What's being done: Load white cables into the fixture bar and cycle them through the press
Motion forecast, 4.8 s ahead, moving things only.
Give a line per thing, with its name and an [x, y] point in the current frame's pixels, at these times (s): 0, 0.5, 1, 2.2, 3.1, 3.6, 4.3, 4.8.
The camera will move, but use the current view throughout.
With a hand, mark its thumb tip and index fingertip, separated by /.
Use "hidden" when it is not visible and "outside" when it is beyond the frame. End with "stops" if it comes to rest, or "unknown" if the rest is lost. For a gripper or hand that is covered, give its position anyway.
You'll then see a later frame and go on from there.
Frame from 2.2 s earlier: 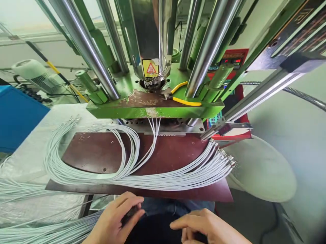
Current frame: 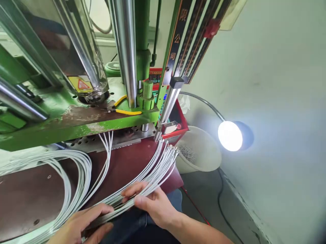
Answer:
flat metal fixture bar: [124, 144] [124, 144] [124, 144] [131, 147] [136, 162] [135, 169] [139, 168] [139, 166]
bunch of four white cables: [127, 204] [163, 199] [153, 192] [141, 209] [147, 213] [150, 214] stops
right hand: [136, 207]/[127, 198] [158, 169]/[146, 186] [145, 180]/[132, 190] [138, 151]/[140, 148] [142, 169]/[135, 161] [143, 174]/[135, 167] [147, 173]/[138, 166] [149, 171]/[139, 164]

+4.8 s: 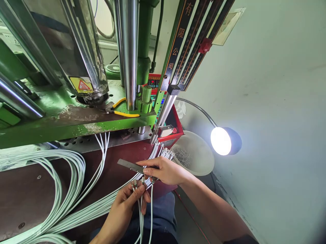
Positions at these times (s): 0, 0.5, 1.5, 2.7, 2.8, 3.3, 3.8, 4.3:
flat metal fixture bar: [134, 167] [132, 170] [135, 166] [132, 171] [132, 171] [138, 166] [136, 167] [132, 159]
bunch of four white cables: [144, 216] [141, 215] [143, 213] [140, 214] [140, 214] [143, 210] [142, 211] [140, 197]
left hand: [146, 186]/[148, 198] [146, 185]/[142, 201] [141, 184]/[142, 183] [141, 181]/[135, 190] [142, 181]/[136, 190] [136, 179]/[134, 188] [138, 179]/[131, 191] [128, 174]/[125, 170]
right hand: [143, 172]/[135, 166] [141, 175]/[132, 169] [144, 172]/[135, 164] [142, 176]/[133, 167] [143, 176]/[134, 167] [147, 171]/[138, 164] [146, 173]/[136, 165] [138, 166]/[133, 161]

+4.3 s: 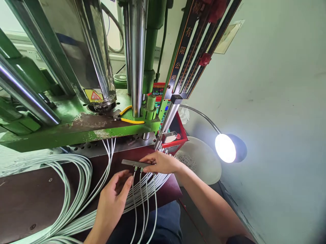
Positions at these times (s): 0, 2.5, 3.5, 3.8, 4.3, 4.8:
flat metal fixture bar: hidden [111, 134] [119, 148] stops
bunch of four white cables: [145, 203] [142, 187] stops
bunch of four white cables: [108, 167] [104, 169] [122, 175] [129, 175] [143, 177] [158, 179]
left hand: [134, 179]/[130, 175] [111, 158]/[119, 157] [126, 169]/[135, 171] unknown
right hand: [142, 172]/[138, 166] [126, 128]/[125, 136] [133, 148]/[135, 149] [133, 149]/[134, 147] [132, 148]/[136, 145] [133, 151]/[135, 146]

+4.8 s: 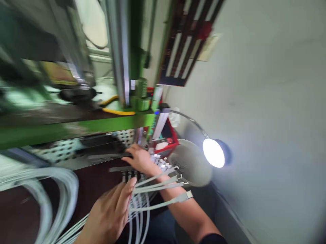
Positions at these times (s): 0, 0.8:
bunch of four white cables: [138, 212] [133, 206]
left hand: [116, 199]/[131, 183] [113, 221]/outside
right hand: [123, 159]/[126, 154] [130, 164]/[130, 163]

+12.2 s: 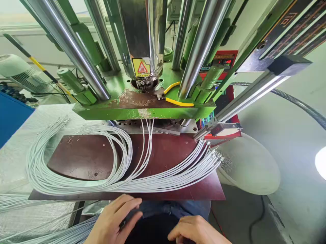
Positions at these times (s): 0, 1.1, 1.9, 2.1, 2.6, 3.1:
bunch of four white cables: hidden [179, 201] [199, 216] [198, 215] [201, 221] [208, 206]
left hand: [136, 213]/[143, 204] [145, 205]/[150, 209] [140, 191]/[147, 182] [139, 190]/[145, 184] [148, 208]/[156, 207] [218, 226]/[212, 233]
right hand: outside [167, 239]/[164, 238] [184, 209]/[171, 208] [184, 209]/[171, 209] [200, 210]/[192, 220] [200, 188]/[185, 205]

